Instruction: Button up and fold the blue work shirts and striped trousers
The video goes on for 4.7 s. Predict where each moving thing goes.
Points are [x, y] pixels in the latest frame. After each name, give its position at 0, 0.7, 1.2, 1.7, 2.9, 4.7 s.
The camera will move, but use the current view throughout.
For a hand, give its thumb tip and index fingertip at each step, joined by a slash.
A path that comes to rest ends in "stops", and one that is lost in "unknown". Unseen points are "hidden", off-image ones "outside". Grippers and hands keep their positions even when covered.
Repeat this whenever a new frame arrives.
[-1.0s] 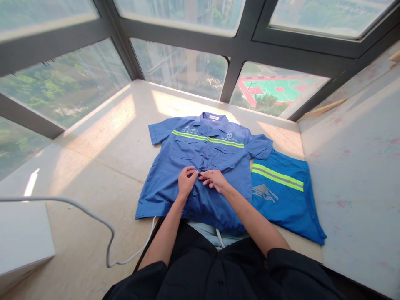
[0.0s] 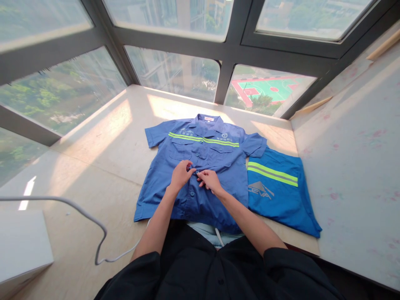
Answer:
left hand: [195, 169]/[194, 166] [178, 180]/[170, 169] [139, 191]/[140, 192] [146, 181]/[145, 192] [177, 160]/[178, 157] [157, 148]/[153, 151]
right hand: [196, 173]/[198, 177] [210, 189]/[212, 175] [210, 189]/[212, 175] [210, 189]/[213, 176] [212, 181]/[211, 175] [199, 133]/[201, 132]

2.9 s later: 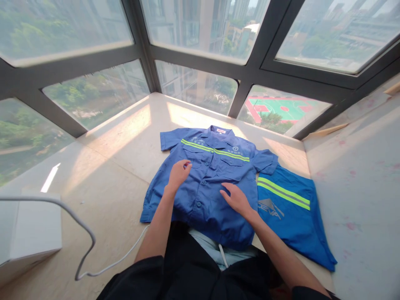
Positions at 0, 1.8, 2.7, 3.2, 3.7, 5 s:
left hand: [190, 165]/[191, 162] [171, 152]/[166, 154] [170, 150]/[166, 148] [200, 154]/[201, 152] [207, 165]/[208, 164] [207, 163]/[209, 164]
right hand: [221, 191]/[219, 185] [211, 142]/[213, 142] [212, 142]/[214, 141] [214, 143]/[214, 137] [215, 163]/[208, 163] [212, 164]/[212, 167]

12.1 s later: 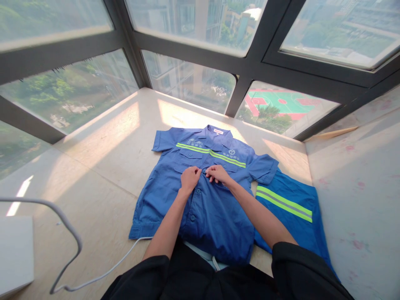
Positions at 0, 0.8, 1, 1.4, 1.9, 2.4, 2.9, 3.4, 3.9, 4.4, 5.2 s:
left hand: [200, 170]/[200, 173] [206, 189]/[202, 174] [206, 188]/[202, 173] [196, 188]/[199, 177] [196, 188]/[195, 175] [196, 183]/[195, 179] [201, 160]/[203, 157] [205, 157]/[206, 155] [205, 155]/[206, 156] stops
right hand: [206, 172]/[206, 174] [212, 187]/[212, 176] [214, 191]/[215, 178] [216, 190]/[216, 177] [223, 201]/[226, 184] [234, 199]/[236, 188] [230, 181]/[226, 174] [210, 157]/[201, 151] [211, 156]/[208, 157] stops

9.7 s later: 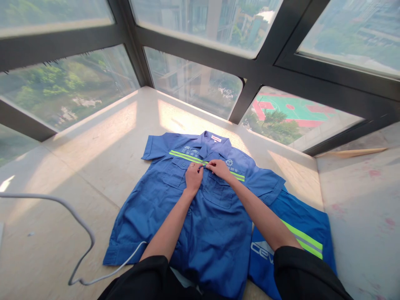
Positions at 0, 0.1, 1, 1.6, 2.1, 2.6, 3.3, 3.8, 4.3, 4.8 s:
blue short-sleeved work shirt: [196, 197] [196, 197] [192, 200] [190, 199] [193, 192] [191, 195] [191, 195] [190, 188] stops
left hand: [201, 168]/[203, 165] [202, 167]/[203, 166] [203, 175]/[199, 163] [187, 181]/[184, 167] unknown
right hand: [207, 166]/[207, 168] [206, 166]/[208, 168] [212, 190]/[211, 177] [215, 213]/[216, 194] [221, 203]/[222, 186] [221, 207]/[221, 191] [237, 186]/[235, 175] [262, 169]/[263, 166] [268, 159]/[268, 159] [268, 171]/[276, 169]

